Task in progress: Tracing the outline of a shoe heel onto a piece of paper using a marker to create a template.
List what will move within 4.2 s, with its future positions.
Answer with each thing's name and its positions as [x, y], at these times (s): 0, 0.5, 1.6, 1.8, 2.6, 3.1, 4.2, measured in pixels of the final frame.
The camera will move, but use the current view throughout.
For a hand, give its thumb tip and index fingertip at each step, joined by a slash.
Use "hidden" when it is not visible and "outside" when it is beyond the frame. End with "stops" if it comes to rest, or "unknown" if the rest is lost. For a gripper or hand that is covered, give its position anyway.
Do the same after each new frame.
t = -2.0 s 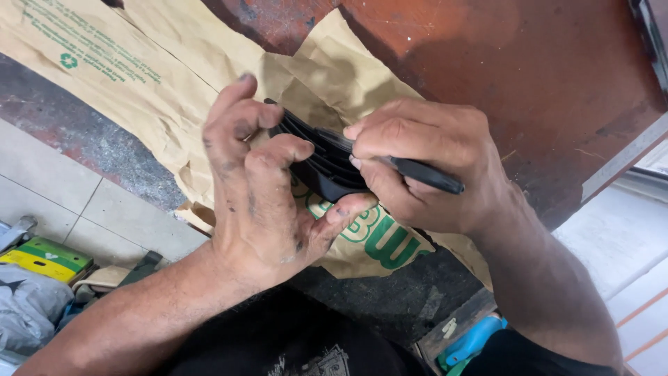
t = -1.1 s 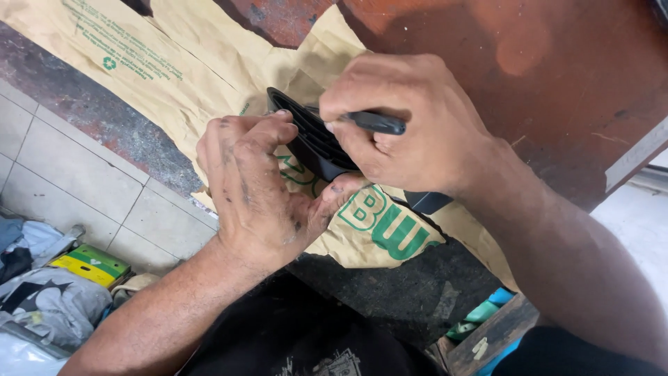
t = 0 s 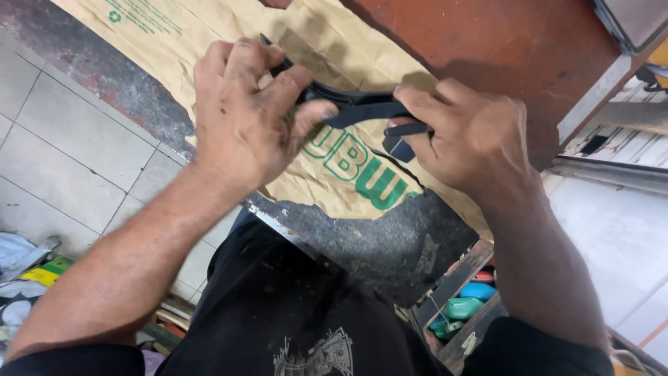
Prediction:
pen with black cap: [420, 127] [413, 125] [551, 34] [453, 14] [320, 6] outside outside
left hand: [327, 116]/[306, 72] [281, 88]/[287, 90] [295, 68]/[289, 72] [296, 67]/[289, 69] [280, 57]/[284, 62] [256, 58]/[279, 66] [255, 65]/[271, 69]
right hand: [403, 117]/[397, 91] [415, 127]/[401, 88] [569, 9]/[512, 9] [384, 40]/[388, 45] [301, 10]/[298, 21] [288, 0]/[285, 13] outside/[270, 6]

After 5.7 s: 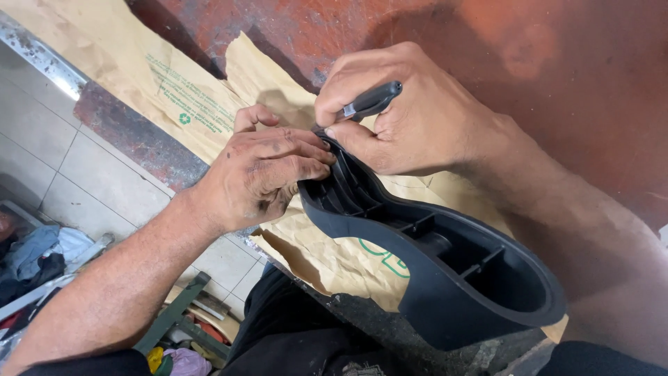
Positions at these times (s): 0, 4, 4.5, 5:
black high-heel shoe sole: [409, 235] hidden [450, 201] [421, 192]
pen with black cap: [357, 108] [420, 307] [510, 228] [505, 234]
right hand: [338, 116]/[330, 132] [403, 286]/[409, 290] [468, 226]/[481, 219] [457, 229]/[476, 227]

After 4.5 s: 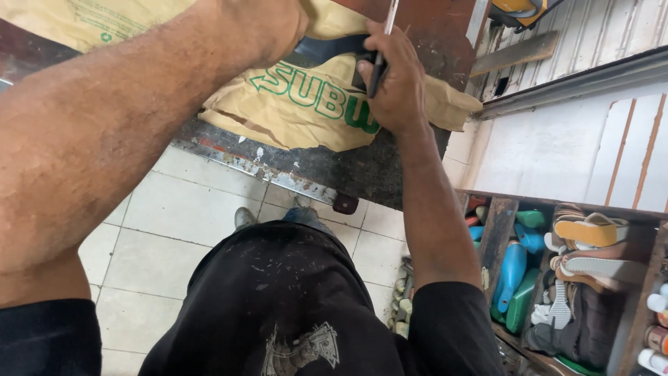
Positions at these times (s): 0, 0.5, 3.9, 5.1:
black high-heel shoe sole: [342, 46] [322, 51] [349, 47] [337, 17]
pen with black cap: [384, 44] [383, 47] [318, 101] [257, 79]
right hand: [363, 62]/[365, 46] [356, 66]/[365, 52] [304, 89]/[303, 91] [246, 69]/[251, 70]

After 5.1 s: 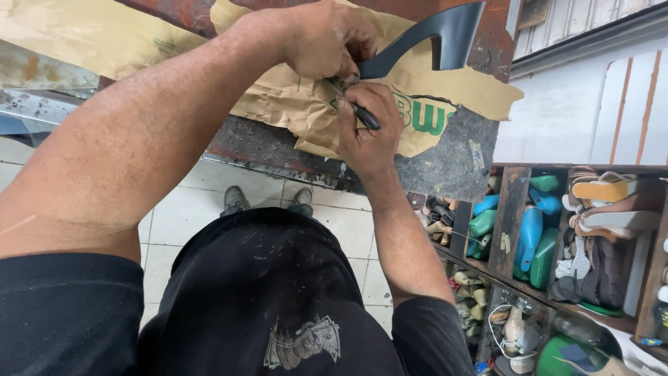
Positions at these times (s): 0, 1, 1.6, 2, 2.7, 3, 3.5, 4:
black high-heel shoe sole: [417, 37] [359, 58] [347, 63] [346, 67] [337, 68] [323, 67] [330, 64] [315, 53]
pen with black cap: [353, 106] [360, 117] [355, 116] [354, 118] [354, 117] [372, 116] [355, 116] [351, 116]
left hand: [345, 64]/[352, 72] [336, 80]/[322, 73] [335, 78]/[316, 72] [337, 89]/[310, 83] [331, 96]/[323, 92] [321, 89]/[299, 87] [325, 94]/[317, 84] [306, 86]/[297, 77]
right hand: [344, 98]/[344, 97] [349, 105]/[345, 103] [345, 104]/[341, 105] [344, 107]/[342, 106] [339, 105]/[342, 108] [357, 107]/[366, 110] [346, 111]/[350, 113] [344, 111]/[348, 113]

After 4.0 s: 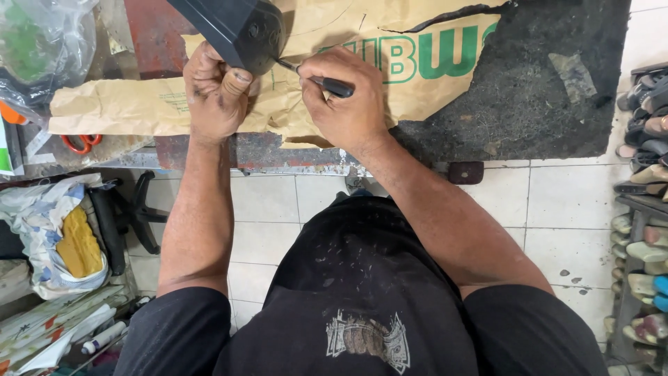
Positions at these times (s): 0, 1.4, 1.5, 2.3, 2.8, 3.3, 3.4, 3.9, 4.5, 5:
black high-heel shoe sole: [242, 27] [246, 34] [246, 32] outside [285, 22] [270, 15] [273, 14] [268, 6] [295, 26] [279, 26]
pen with black cap: [313, 79] [315, 87] [320, 85] outside outside outside outside outside outside outside
left hand: [247, 69]/[241, 62] [262, 80]/[258, 74] [263, 80]/[258, 75] [277, 80]/[268, 81] [261, 72]/[256, 67] [242, 64]/[260, 61] [245, 63]/[259, 59] [237, 56]/[255, 52] [265, 78]/[260, 62] [241, 61]/[253, 68]
right hand: [306, 77]/[301, 79] [308, 82]/[303, 85] [309, 72]/[311, 87] outside outside outside outside outside outside outside

